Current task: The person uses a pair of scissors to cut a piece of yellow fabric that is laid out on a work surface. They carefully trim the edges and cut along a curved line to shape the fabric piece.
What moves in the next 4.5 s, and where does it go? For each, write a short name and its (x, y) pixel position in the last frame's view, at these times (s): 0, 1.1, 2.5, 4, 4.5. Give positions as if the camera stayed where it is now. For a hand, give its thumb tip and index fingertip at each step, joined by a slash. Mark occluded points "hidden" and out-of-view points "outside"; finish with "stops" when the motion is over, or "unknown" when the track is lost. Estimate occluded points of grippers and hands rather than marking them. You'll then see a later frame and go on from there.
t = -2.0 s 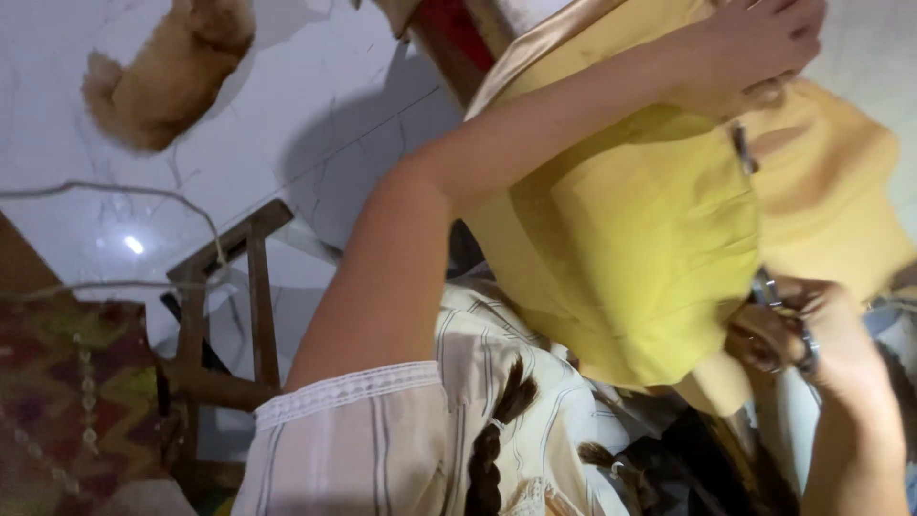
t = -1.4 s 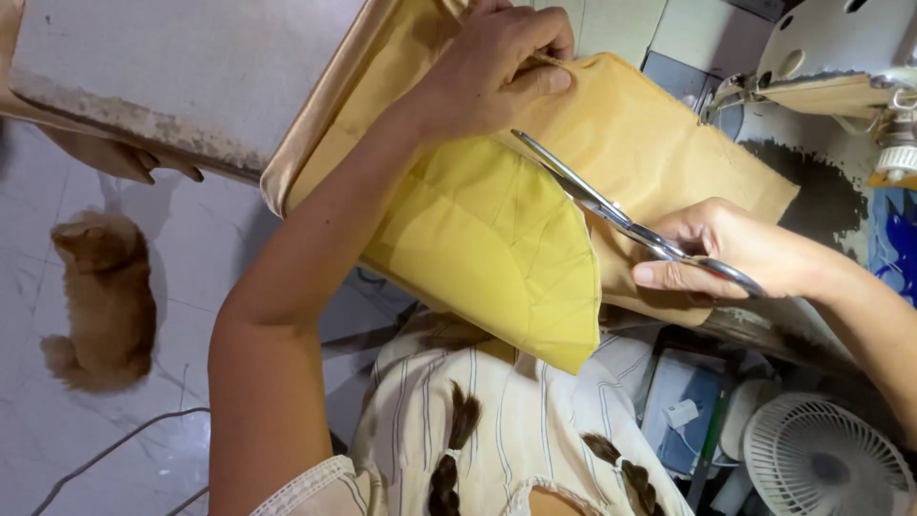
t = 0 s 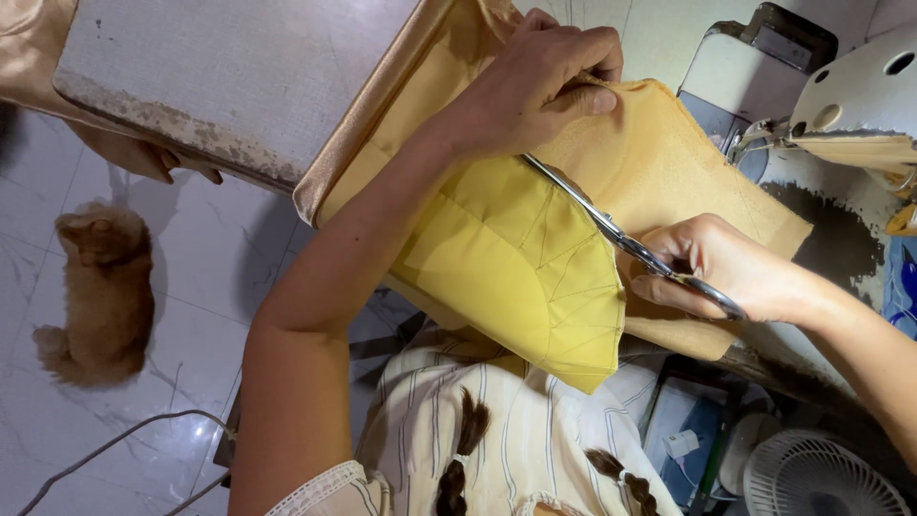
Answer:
large silver scissors: (635, 248) (625, 246) (877, 311) (877, 311) (885, 299)
yellow fabric piece with gold satin edge: (494, 236) (494, 243) (504, 259) (500, 119) (501, 151)
tan-gold fabric offcut: hidden hidden hidden (604, 228) (537, 291)
left hand: (609, 102)/(591, 94) (612, 83)/(591, 82) (593, 79)/(594, 67) outside/(568, 6) (613, 199)/(647, 125)
right hand: (680, 292)/(692, 290) (649, 285)/(672, 288) (724, 289)/(730, 251) (585, 311)/(597, 297) (792, 325)/(803, 307)

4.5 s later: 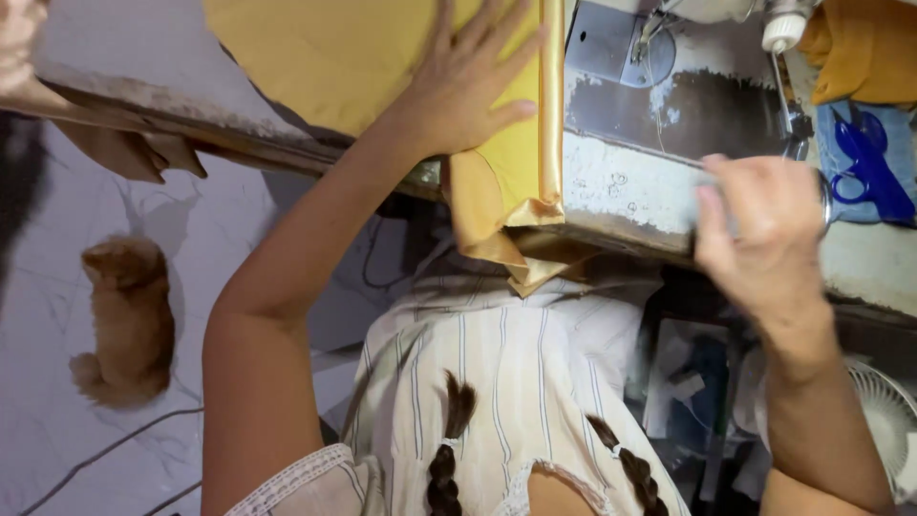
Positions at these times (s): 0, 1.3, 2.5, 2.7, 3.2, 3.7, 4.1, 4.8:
large silver scissors: (797, 151) (649, 177) (617, 221) (611, 218) (619, 229) (634, 228) (635, 234) (628, 363)
yellow fabric piece with gold satin edge: (415, 72) (412, 39) (475, 124) (481, 124) (484, 126) (488, 130) (493, 130) (480, 119)
tan-gold fabric offcut: (476, 205) (438, 186) (452, 185) (454, 188) (456, 191) (460, 193) (466, 192) (475, 187)
left hand: (527, 103)/(540, 23) (517, 219)/(515, 205) (527, 231)/(521, 215) (533, 230)/(529, 215) (531, 231)/(525, 236) (536, 233)/(530, 235) (545, 234)/(547, 233) (573, 230)/(589, 213)
right hand: (706, 187)/(713, 166) (647, 257)/(711, 230) (629, 243)/(690, 233) (629, 241)/(683, 231) (656, 237)/(698, 252) (716, 219)/(718, 256) (688, 231)/(720, 265) (639, 401)/(684, 387)

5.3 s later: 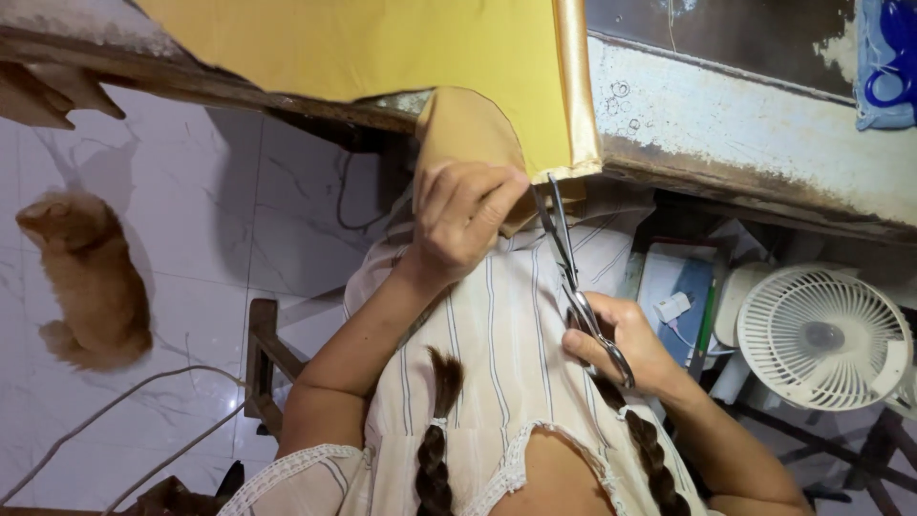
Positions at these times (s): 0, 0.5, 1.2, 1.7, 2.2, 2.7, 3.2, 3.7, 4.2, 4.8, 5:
large silver scissors: (573, 287) (554, 275) (553, 271) (554, 276) (563, 263) (573, 245) (602, 223) (613, 227) (595, 212) (588, 197) (589, 195)
yellow fabric piece with gold satin edge: (430, 46) (435, 68) (424, 68) (409, 75) (404, 79) (394, 75) (403, 84) stops
tan-gold fabric offcut: (466, 136) (484, 157) (476, 159) (462, 173) (442, 182) (422, 191) (420, 200) (423, 199) (413, 201) (400, 201) (415, 210)
left hand: (504, 186)/(530, 180) (524, 213)/(547, 204) (525, 215)/(540, 207) (499, 224)/(508, 222) (478, 230)/(489, 231) (465, 236)/(476, 241) (457, 246)/(476, 247) (471, 266)/(467, 267) (466, 270)/(465, 263) (457, 273)/(466, 263) (471, 284)/(480, 274)
right hand: (557, 337)/(572, 344) (531, 305)/(547, 317) (534, 304)/(557, 322) (542, 320)/(568, 338) (561, 312)/(584, 324) (580, 300)/(611, 308) (625, 283)/(675, 280) (641, 283)/(692, 276) (616, 251)/(667, 240) (613, 237)/(669, 205) (617, 231)/(671, 199)

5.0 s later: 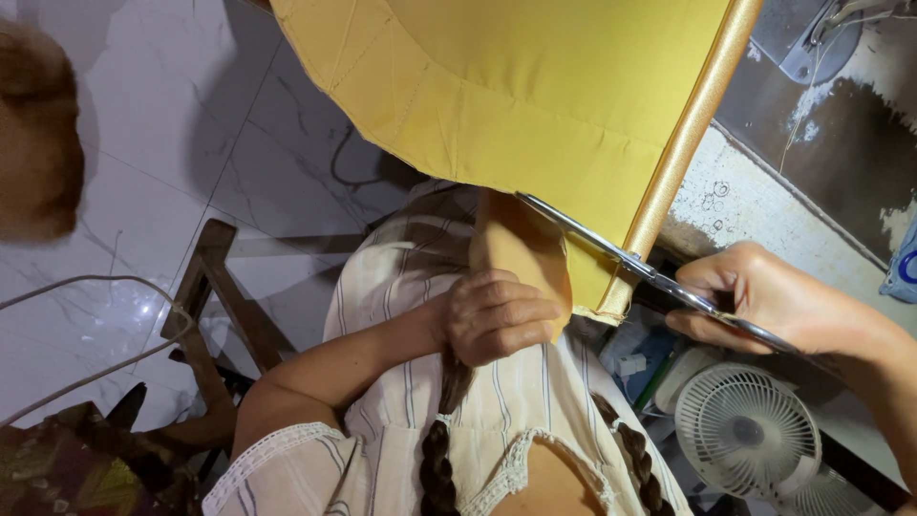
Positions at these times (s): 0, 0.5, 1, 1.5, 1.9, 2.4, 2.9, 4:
large silver scissors: (652, 275) (737, 345) (689, 396) (615, 388) (580, 382) (578, 374) (580, 371) (647, 382)
yellow fabric piece with gold satin edge: (523, 100) (509, 116) (500, 111) (490, 79) (492, 76) (494, 78) (488, 79) (508, 76)
tan-gold fabric offcut: (521, 254) (616, 353) stops
left hand: (534, 335)/(547, 328) (578, 383)/(577, 359) (648, 319)/(647, 301) (608, 298)/(597, 291) (598, 268)/(581, 267) (600, 279)/(584, 273) (600, 290)/(588, 283) (621, 258)/(633, 254)
right hand: (666, 319)/(732, 312) (728, 396)/(798, 408) (655, 422)/(675, 447) (582, 417)/(603, 440) (561, 435)/(583, 453) (577, 437)/(592, 455) (580, 430)/(597, 447) (619, 434)/(635, 460)

